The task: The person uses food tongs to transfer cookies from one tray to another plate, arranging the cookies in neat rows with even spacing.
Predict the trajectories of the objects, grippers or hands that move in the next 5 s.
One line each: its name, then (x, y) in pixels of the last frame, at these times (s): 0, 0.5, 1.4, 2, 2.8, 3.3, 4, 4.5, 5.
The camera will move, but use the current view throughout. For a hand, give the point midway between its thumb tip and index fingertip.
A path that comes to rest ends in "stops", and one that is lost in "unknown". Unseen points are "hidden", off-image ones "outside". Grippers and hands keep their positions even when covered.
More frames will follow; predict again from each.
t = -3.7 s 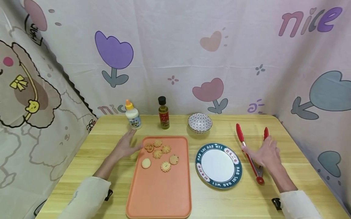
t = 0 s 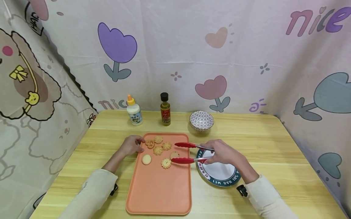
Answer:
red-tipped food tongs: (198, 153) (197, 155) (206, 152) (226, 151) (235, 156) (233, 155) (211, 152) (194, 156) (189, 160)
round cookie with dark specks: (175, 156) (175, 156) (183, 151) (203, 147) (213, 151) stops
right hand: (199, 157) (198, 159) (208, 155) (229, 154) (239, 161) (236, 159) (212, 156) (194, 159) (188, 164)

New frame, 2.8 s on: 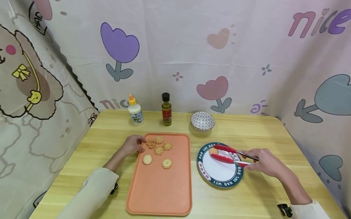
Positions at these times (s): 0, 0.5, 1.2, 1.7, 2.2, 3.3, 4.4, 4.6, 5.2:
red-tipped food tongs: (236, 157) (234, 155) (212, 153) (195, 156) (190, 160) (193, 159) (227, 151) (234, 152) (246, 156)
scalloped ring cookie: (167, 164) (167, 164) (167, 164) (167, 164) (167, 164) (171, 160) (203, 146) (210, 146) (222, 149)
right hand: (240, 162) (238, 159) (213, 156) (195, 159) (189, 164) (193, 163) (230, 155) (237, 156) (250, 161)

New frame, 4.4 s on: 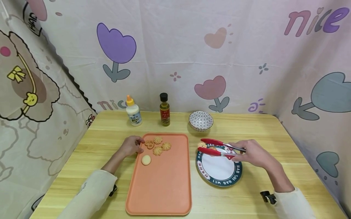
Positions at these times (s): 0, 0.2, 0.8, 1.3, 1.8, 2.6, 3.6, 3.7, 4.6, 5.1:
red-tipped food tongs: (226, 150) (233, 150) (245, 155) (246, 158) (238, 154) (203, 147) (188, 145) (188, 145) (196, 144) (210, 148)
scalloped ring cookie: (202, 145) (209, 145) (220, 148) (222, 151) stops
golden swirl cookie: (166, 147) (166, 147) (166, 147) (166, 147) (166, 147) (166, 147) (165, 145) (165, 145) (173, 144) (187, 147)
right hand: (229, 153) (236, 154) (248, 160) (250, 162) (240, 158) (202, 150) (187, 147) (187, 148) (196, 148) (213, 152)

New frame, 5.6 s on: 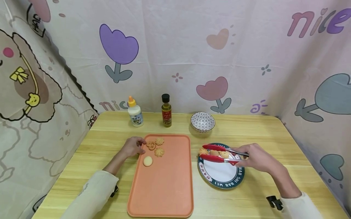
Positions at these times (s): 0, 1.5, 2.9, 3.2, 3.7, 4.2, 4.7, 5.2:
red-tipped food tongs: (228, 155) (218, 160) (181, 153) (180, 153) (183, 151) (192, 150) (206, 151) (225, 153)
golden swirl cookie: (203, 153) (210, 162) stops
golden swirl cookie: (159, 152) (159, 152) (159, 152) (159, 151) (161, 149) (170, 149) (184, 148) (200, 150)
right hand: (231, 159) (219, 163) (180, 156) (178, 156) (181, 154) (191, 154) (208, 155) (229, 157)

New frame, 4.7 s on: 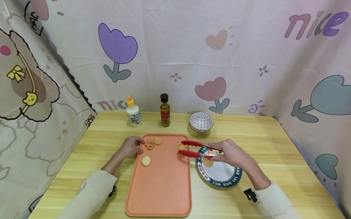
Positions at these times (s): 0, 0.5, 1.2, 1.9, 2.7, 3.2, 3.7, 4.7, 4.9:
red-tipped food tongs: (205, 151) (223, 153) (243, 161) (246, 168) (230, 159) (208, 150) (190, 143) (178, 142) (178, 142)
golden swirl cookie: (183, 148) (198, 150) (216, 157) (220, 163) stops
right hand: (206, 154) (227, 156) (247, 165) (251, 172) (232, 163) (209, 153) (189, 146) (177, 145) (177, 146)

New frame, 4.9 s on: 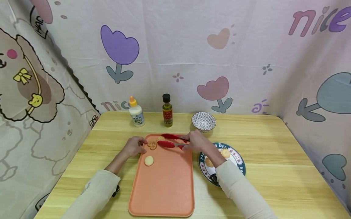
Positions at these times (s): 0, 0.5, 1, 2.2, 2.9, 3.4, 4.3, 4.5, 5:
red-tipped food tongs: (180, 142) (182, 142) (192, 145) (234, 154) (256, 163) (263, 169) (251, 163) (240, 159) (217, 152)
golden swirl cookie: (160, 139) (162, 139) (170, 142) (207, 149) (226, 156) (232, 161) stops
right hand: (179, 146) (182, 145) (192, 149) (238, 158) (261, 168) (269, 174) (254, 168) (244, 163) (217, 155)

